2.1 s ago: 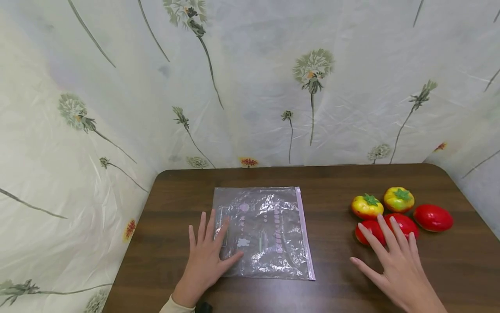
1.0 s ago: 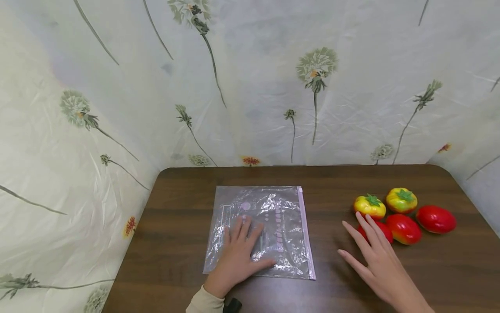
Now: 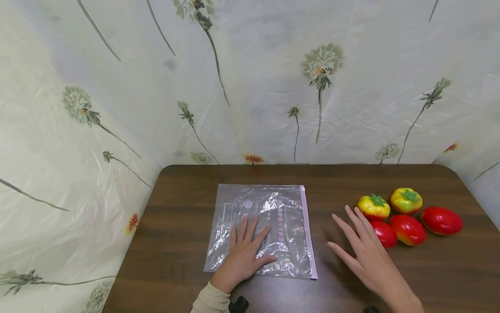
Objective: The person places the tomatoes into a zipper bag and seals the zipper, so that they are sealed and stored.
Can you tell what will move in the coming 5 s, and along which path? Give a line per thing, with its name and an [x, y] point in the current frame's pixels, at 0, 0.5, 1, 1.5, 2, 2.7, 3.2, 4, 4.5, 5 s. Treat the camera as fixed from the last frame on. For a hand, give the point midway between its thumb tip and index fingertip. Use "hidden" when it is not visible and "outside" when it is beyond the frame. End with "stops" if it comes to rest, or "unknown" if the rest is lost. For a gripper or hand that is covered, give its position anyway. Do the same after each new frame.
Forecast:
right hand: [338, 229] [334, 226] [329, 224] [322, 217] [316, 213] [313, 205] [310, 204] stops

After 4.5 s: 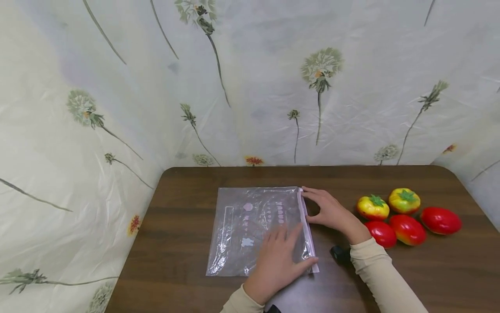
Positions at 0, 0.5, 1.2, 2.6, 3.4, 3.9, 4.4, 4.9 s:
left hand: [315, 236] [323, 240] [313, 236] [305, 231] [306, 232] [304, 228] stops
right hand: [310, 204] [310, 204] [310, 204] [309, 204] [310, 205] [309, 205] [314, 206] [322, 213]

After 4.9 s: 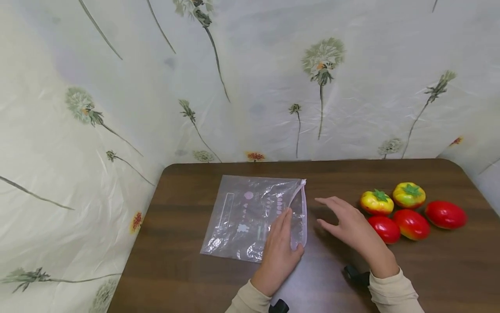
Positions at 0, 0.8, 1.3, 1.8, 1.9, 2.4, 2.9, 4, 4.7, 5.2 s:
red oval tomato: [383, 230] [383, 230] [381, 228] [379, 228] [377, 228] [369, 225] [368, 225] [338, 217] [310, 208] [297, 203]
right hand: [324, 209] [368, 211] [386, 221] [383, 223] [380, 223] [374, 223] [372, 223] [343, 214] [316, 205] [303, 201]

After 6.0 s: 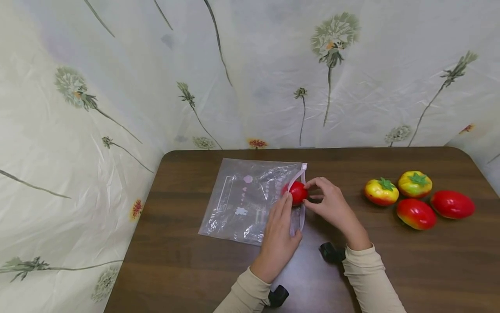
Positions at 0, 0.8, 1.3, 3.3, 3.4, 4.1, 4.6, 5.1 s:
red oval tomato: [295, 193] [278, 188] [275, 184] [263, 173] stops
right hand: [312, 194] [298, 197] [295, 195] [287, 193] [290, 195] [305, 197] [330, 196] [377, 194]

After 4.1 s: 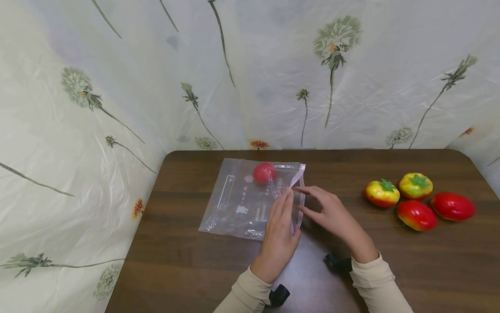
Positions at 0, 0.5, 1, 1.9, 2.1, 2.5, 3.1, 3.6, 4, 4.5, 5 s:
red oval tomato: [417, 216] [417, 216] [417, 216] [416, 215] [415, 215] [414, 215] [413, 216] [405, 218] [395, 219] [385, 218] [371, 215]
right hand: [306, 198] [331, 197] [377, 195] [428, 207] [429, 209] [426, 210] [422, 210] [413, 212] [406, 213] [396, 213] [382, 211]

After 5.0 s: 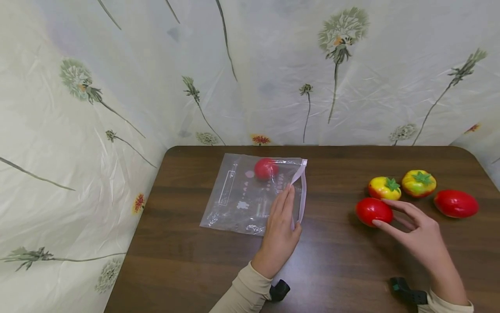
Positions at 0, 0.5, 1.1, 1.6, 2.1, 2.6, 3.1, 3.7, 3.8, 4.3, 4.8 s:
red oval tomato: [374, 212] [356, 209] [341, 204] [320, 198] [305, 193] [298, 191] [296, 190] [290, 181] [288, 180] [285, 173] [277, 174]
right hand: [385, 209] [367, 205] [350, 201] [330, 194] [314, 190] [307, 189] [310, 190] [302, 196] [302, 194] [301, 189] [294, 188]

